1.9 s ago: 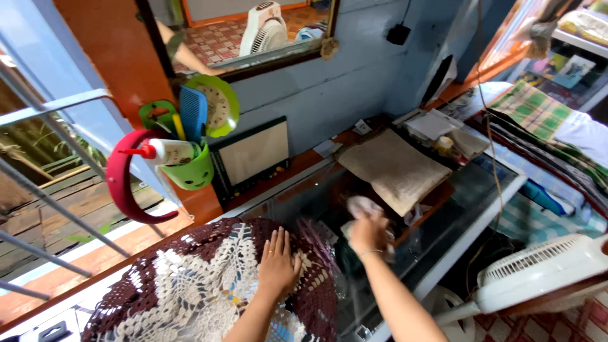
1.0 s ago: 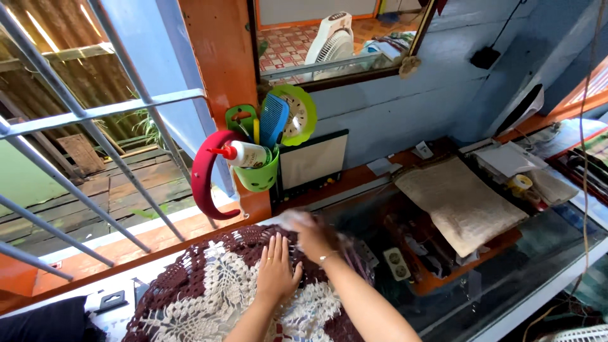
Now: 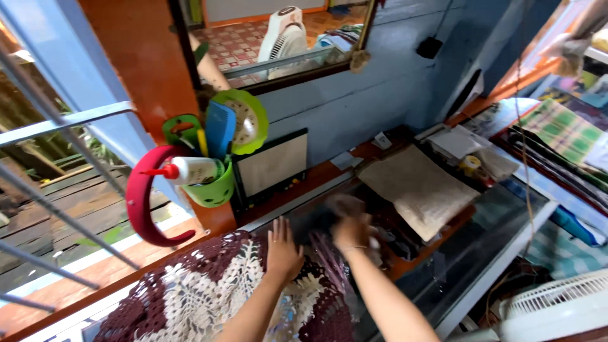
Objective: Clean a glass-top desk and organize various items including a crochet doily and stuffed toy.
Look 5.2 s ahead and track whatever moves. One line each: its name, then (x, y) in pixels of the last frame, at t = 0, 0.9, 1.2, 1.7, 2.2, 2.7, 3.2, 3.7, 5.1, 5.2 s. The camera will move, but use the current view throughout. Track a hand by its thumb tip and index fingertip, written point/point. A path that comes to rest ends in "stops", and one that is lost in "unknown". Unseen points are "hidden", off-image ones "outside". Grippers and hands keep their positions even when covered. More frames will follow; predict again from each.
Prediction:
pink and white cleaning cloth: (348, 211) (345, 215) (389, 228) (371, 235) (430, 255) (458, 280) (438, 283) (386, 281) (415, 272) (441, 272)
left hand: (302, 245)/(285, 220) (310, 241)/(295, 223) (350, 266)/(342, 241) (359, 268)/(347, 242) (373, 276)/(363, 248) (372, 274)/(365, 247) (368, 274)/(362, 249) (364, 271)/(361, 247) (382, 275)/(377, 250) (385, 274)/(379, 251)
right hand: (339, 227)/(337, 206) (342, 226)/(348, 208) (382, 238)/(382, 218) (369, 248)/(369, 230) (428, 253)/(434, 255) (452, 291)/(458, 274) (433, 299)/(432, 275) (375, 301)/(374, 286) (411, 286)/(402, 267) (438, 287)/(429, 262)

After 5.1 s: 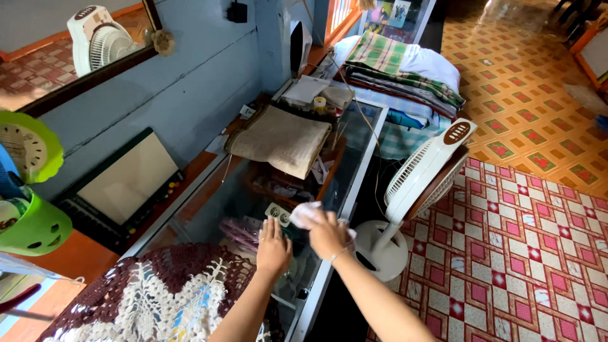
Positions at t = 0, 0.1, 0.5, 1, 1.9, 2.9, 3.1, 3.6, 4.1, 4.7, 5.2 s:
pink and white cleaning cloth: (313, 219) (333, 207) (322, 210) (368, 174) (368, 167) stops
folded beige mat with green fringe: (279, 139) (279, 139) (279, 139) (279, 139) (292, 137) (291, 143) (294, 143) (293, 154) (272, 178) (242, 225) (200, 276)
left hand: (287, 237)/(275, 218) (289, 235)/(277, 218) (302, 225)/(287, 206) (306, 211)/(289, 196) (299, 166)/(283, 173) (289, 162)/(269, 164) (287, 164)/(273, 160) (282, 178)/(267, 174) (265, 210)/(253, 202) (243, 266)/(230, 260) (202, 327)/(187, 320)
right hand: (312, 233)/(299, 221) (333, 221)/(318, 205) (323, 224)/(310, 217) (364, 189)/(356, 172) (322, 147)/(332, 146) (323, 146)/(326, 137) (324, 147)/(328, 135) (324, 156)/(328, 143) (308, 175)/(311, 159) (284, 208)/(281, 188) (246, 249)/(242, 230)

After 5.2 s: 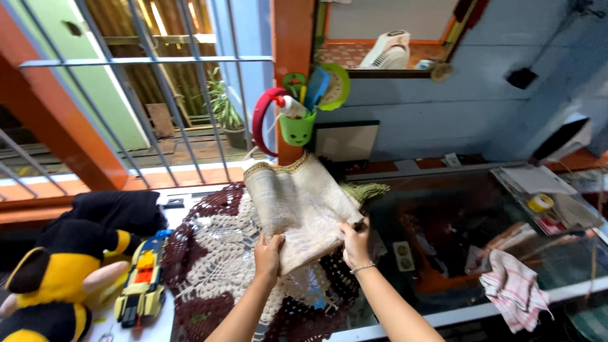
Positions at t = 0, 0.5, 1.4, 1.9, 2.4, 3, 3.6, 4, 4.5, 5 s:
pink and white cleaning cloth: (514, 290) (514, 290) (514, 290) (514, 290) (514, 290) (514, 290) (514, 290) (514, 290) (514, 290) (523, 267)
folded beige mat with green fringe: (304, 209) (265, 217) (243, 223) (243, 227) (241, 226) (246, 221) (276, 196) stops
left hand: (280, 236)/(277, 225) (233, 242)/(231, 231) (202, 244)/(198, 230) (208, 243)/(193, 223) (211, 228)/(193, 213) (205, 217)/(203, 197) (222, 227)/(203, 208) (330, 230)/(332, 206) (439, 276)/(446, 257) (446, 265)/(445, 249)
right hand: (340, 224)/(349, 211) (296, 231)/(308, 221) (268, 248)/(283, 241) (290, 223)/(302, 206) (254, 233)/(267, 212) (259, 232)/(271, 214) (262, 232)/(271, 216) (362, 231)/(368, 219) (470, 277)/(484, 264) (488, 267)/(522, 260)

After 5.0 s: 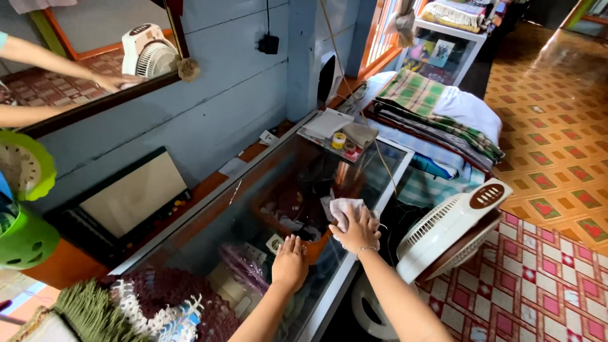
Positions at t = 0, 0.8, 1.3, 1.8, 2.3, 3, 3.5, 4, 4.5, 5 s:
pink and white cleaning cloth: (350, 215) (260, 259) (313, 233) (260, 279) (342, 249) (331, 264) (316, 293) (350, 240) (370, 221) (357, 217)
left hand: (304, 252)/(297, 236) (228, 261)/(225, 242) (237, 273)/(233, 252) (235, 275)/(232, 253) (239, 282)/(244, 263) (287, 288)/(290, 268) (287, 266)/(290, 247) (305, 255)/(310, 237) (317, 247)/(322, 230) (321, 236)/(323, 220)
right hand: (332, 228)/(349, 204) (255, 270)/(245, 247) (319, 247)/(312, 231) (259, 294)/(249, 277) (344, 260)/(346, 245) (339, 267)/(340, 271) (315, 304)/(304, 297) (356, 248)/(345, 244) (372, 234)/(362, 231) (357, 236)/(345, 230)

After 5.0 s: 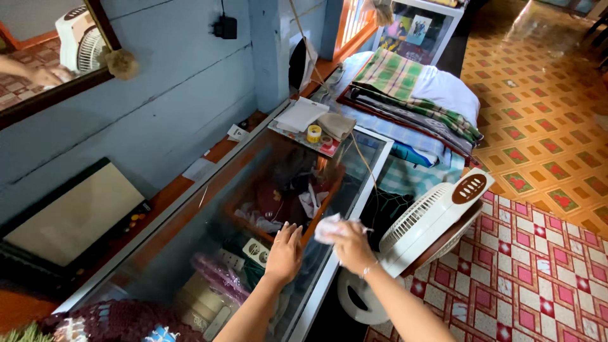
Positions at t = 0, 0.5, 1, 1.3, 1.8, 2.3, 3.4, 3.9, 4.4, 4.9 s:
pink and white cleaning cloth: (333, 230) (329, 225) (309, 205) (253, 246) (321, 197) (239, 228) (262, 205) (233, 205) (288, 174) (258, 180)
left hand: (298, 245)/(299, 227) (302, 246)/(302, 228) (263, 238)/(262, 219) (207, 247)/(198, 228) (208, 249)/(202, 234) (209, 255)/(196, 233) (200, 247)/(194, 236) (195, 214)/(188, 203) (210, 211)/(202, 200) (243, 194)/(237, 180)
right hand: (337, 242)/(324, 236) (324, 239)/(317, 227) (311, 223)/(303, 207) (236, 262)/(225, 252) (311, 209)/(307, 189) (228, 254)/(217, 233) (263, 222)/(257, 213) (234, 217)/(223, 216) (285, 190)/(280, 178) (255, 196)/(246, 183)

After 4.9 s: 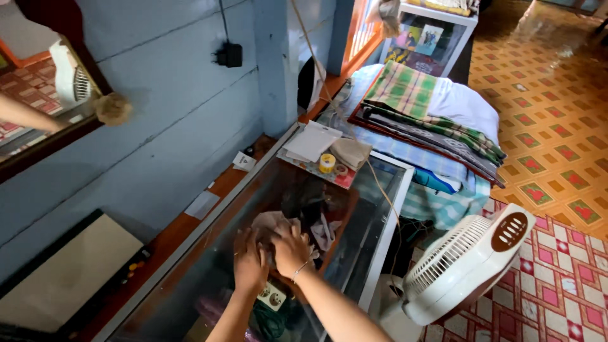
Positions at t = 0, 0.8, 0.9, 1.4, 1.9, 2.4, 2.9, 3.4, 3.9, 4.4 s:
pink and white cleaning cloth: (276, 228) (347, 227) (361, 220) (349, 230) (352, 233) (381, 211) (373, 208) (348, 232) (344, 228) (364, 198)
left hand: (260, 245)/(254, 229) (331, 244)/(326, 225) (329, 248)/(325, 233) (329, 241)/(325, 225) (329, 241)/(325, 224) (330, 241)/(326, 223) (329, 242)/(324, 224) (328, 245)/(322, 226) (327, 243)/(321, 226) (332, 217)/(328, 206)
right hand: (275, 247)/(264, 232) (349, 247)/(342, 231) (362, 239)/(356, 223) (352, 253)/(343, 235) (359, 251)/(347, 241) (380, 231)/(375, 218) (373, 229)/(363, 213) (349, 250)/(338, 235) (348, 247)/(337, 234) (369, 214)/(358, 202)

